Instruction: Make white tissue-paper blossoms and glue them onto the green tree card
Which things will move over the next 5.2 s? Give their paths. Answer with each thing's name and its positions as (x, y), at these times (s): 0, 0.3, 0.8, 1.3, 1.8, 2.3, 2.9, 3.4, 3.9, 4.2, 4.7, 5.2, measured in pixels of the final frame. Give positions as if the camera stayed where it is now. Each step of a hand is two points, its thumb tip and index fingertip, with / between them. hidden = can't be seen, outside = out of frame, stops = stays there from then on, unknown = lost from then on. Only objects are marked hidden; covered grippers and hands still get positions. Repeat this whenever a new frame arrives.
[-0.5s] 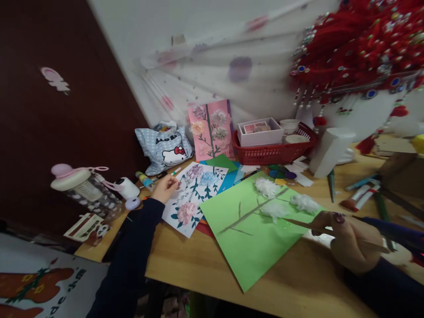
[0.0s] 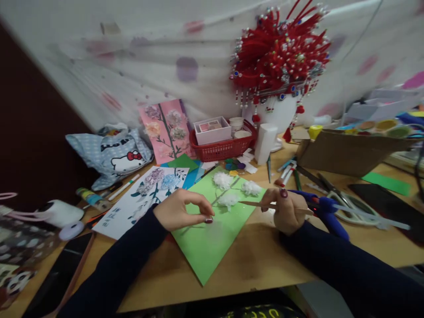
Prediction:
wooden craft stick: (273, 207) (278, 208) (260, 207) (252, 204) (248, 204) (259, 202) (255, 196) (258, 195) (281, 197) (273, 196) (270, 192) (259, 191)
white tissue piece: (215, 231) (230, 215) (232, 205) (229, 203) (227, 202) (228, 200) (228, 200) (228, 200) (228, 200) hidden hidden hidden
white tissue piece: hidden hidden hidden hidden hidden hidden hidden hidden (203, 205) (241, 203) (234, 201) (233, 199)
left hand: (210, 217)/(211, 217) (229, 206)/(232, 209) (228, 199)/(232, 198) (216, 193)/(221, 190) (205, 201)/(214, 195) (204, 201)/(213, 192) (130, 201)/(133, 196) (135, 197)/(133, 199) (208, 193)/(202, 192) (244, 200)/(242, 200) (244, 194)/(239, 196) (218, 197)/(217, 192)
right hand: (280, 191)/(261, 209) (286, 190)/(265, 209) (258, 196)/(250, 208) (249, 194)/(246, 206) (241, 194)/(242, 206) (265, 191)/(254, 204) (251, 194)/(245, 194) (253, 195)/(247, 195) (287, 185)/(270, 198) (271, 185)/(265, 199) (270, 180)/(263, 193) (257, 182)/(254, 194)

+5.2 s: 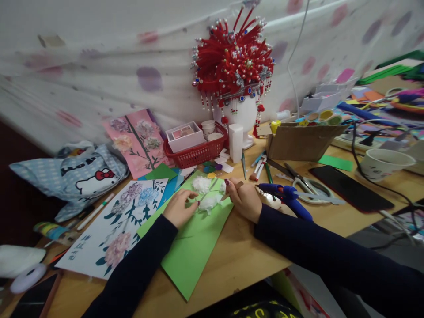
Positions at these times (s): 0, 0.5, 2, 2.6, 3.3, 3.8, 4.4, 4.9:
wooden craft stick: (232, 190) (230, 191) (228, 193) (230, 194) (227, 196) (232, 191) (243, 193) (241, 192)
left hand: (197, 202)/(197, 197) (195, 216)/(193, 200) (196, 217)/(192, 200) (195, 217)/(193, 200) (195, 217)/(193, 200) (195, 217)/(194, 200) (196, 218)/(195, 201) (102, 215)/(105, 212)
right hand: (228, 182)/(229, 194) (227, 181)/(227, 194) (224, 184)/(225, 197) (227, 183)/(224, 198) (222, 187)/(222, 200) (227, 181)/(227, 196) (239, 177)/(234, 193) unknown

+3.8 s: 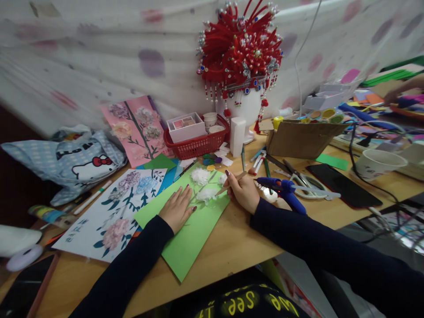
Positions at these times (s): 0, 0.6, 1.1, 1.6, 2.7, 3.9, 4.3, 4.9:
wooden craft stick: (231, 183) (242, 184) (241, 184) (239, 183) (235, 182) (228, 191) (229, 191) (231, 186)
left hand: (193, 207)/(192, 190) (194, 207)/(193, 191) (100, 200)/(103, 198) (107, 212)/(100, 214) (211, 195)/(209, 196) (190, 208)/(189, 191) (187, 208)/(189, 198) (125, 211)/(118, 213)
right hand: (227, 172)/(225, 187) (239, 168)/(233, 184) unknown

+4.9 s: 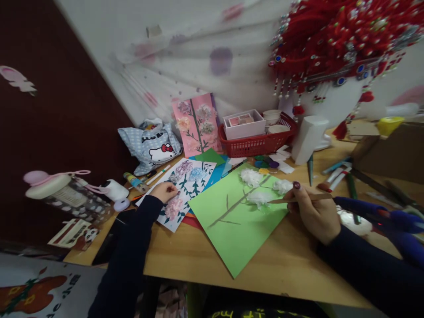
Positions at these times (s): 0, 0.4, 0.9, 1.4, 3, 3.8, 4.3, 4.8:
wooden craft stick: (298, 199) (298, 204) (302, 198) (297, 207) hidden (324, 218) (336, 200) (329, 200)
green tree card: (240, 215) (240, 215) (240, 215) (240, 215) (240, 215) (272, 235) stops
white tissue piece: hidden (184, 190) (262, 216) (264, 203) (279, 206) stops
left hand: (181, 194)/(175, 194) (189, 186)/(182, 185) (263, 212)/(262, 210) (257, 191)/(257, 188) (201, 192)/(197, 186) (225, 243)/(219, 257) (226, 168)/(225, 170) (235, 161)/(233, 161)
right hand: (294, 186)/(286, 202) (293, 192)/(286, 207) (300, 186)/(291, 202) (293, 196)/(287, 209) unknown

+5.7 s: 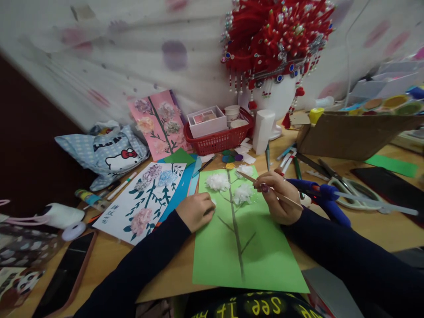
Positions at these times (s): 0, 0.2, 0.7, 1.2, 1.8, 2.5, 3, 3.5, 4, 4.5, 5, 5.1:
wooden craft stick: (268, 188) (272, 188) (284, 203) (281, 201) (266, 205) (279, 202) (288, 208) (245, 188) (239, 194) (250, 191) (243, 202) (243, 202)
white tissue piece: (213, 202) (214, 202) (237, 214) (247, 207) (246, 195) (242, 195) (242, 195) hidden hidden hidden hidden hidden
white tissue piece: hidden hidden hidden hidden hidden hidden (215, 202) (219, 192) (221, 207) (225, 207) (225, 211) (224, 211)
left hand: (214, 212)/(215, 212) (210, 206)/(214, 208) (230, 207)/(232, 208) (242, 202)/(245, 203) (227, 205)/(229, 192) (223, 204)/(222, 193) (214, 201)/(212, 201) (225, 202)/(214, 187) (231, 217)/(221, 200) (224, 211)/(218, 209) (227, 217)/(218, 212) (228, 217)/(219, 213)
right hand: (263, 188)/(255, 189) (267, 186)/(258, 188) (281, 196)/(274, 209) (277, 196)/(274, 207) (263, 203)/(262, 209) (276, 195)/(269, 206) (285, 201)/(272, 206) (228, 196)/(239, 197) (224, 206)/(238, 205) (233, 198)/(247, 202) (227, 210)/(244, 210) (227, 210)/(244, 210)

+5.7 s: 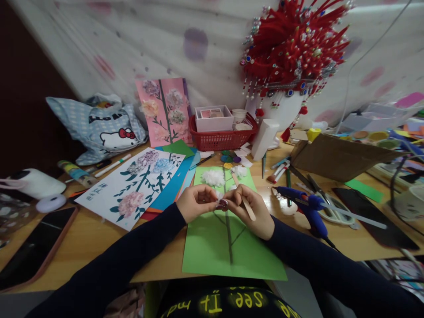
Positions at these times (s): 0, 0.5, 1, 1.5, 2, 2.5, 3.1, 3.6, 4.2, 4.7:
white tissue piece: (221, 201) (220, 196) stops
left hand: (223, 208)/(214, 200) (216, 197)/(216, 198) (212, 200)/(218, 197) (215, 200)/(216, 202) (213, 197)/(214, 198) (216, 199)/(215, 201) (214, 198)/(214, 200) (214, 198)/(214, 200) (212, 195)/(211, 198) (217, 199)/(216, 204)
right hand: (225, 203)/(241, 203) (228, 199)/(242, 203) (229, 198)/(243, 202) (228, 199)/(242, 204) (228, 199)/(240, 205) (227, 200)/(241, 204) (227, 200)/(242, 202) (227, 201)/(240, 201) (231, 196)/(242, 199) (227, 203)/(242, 202)

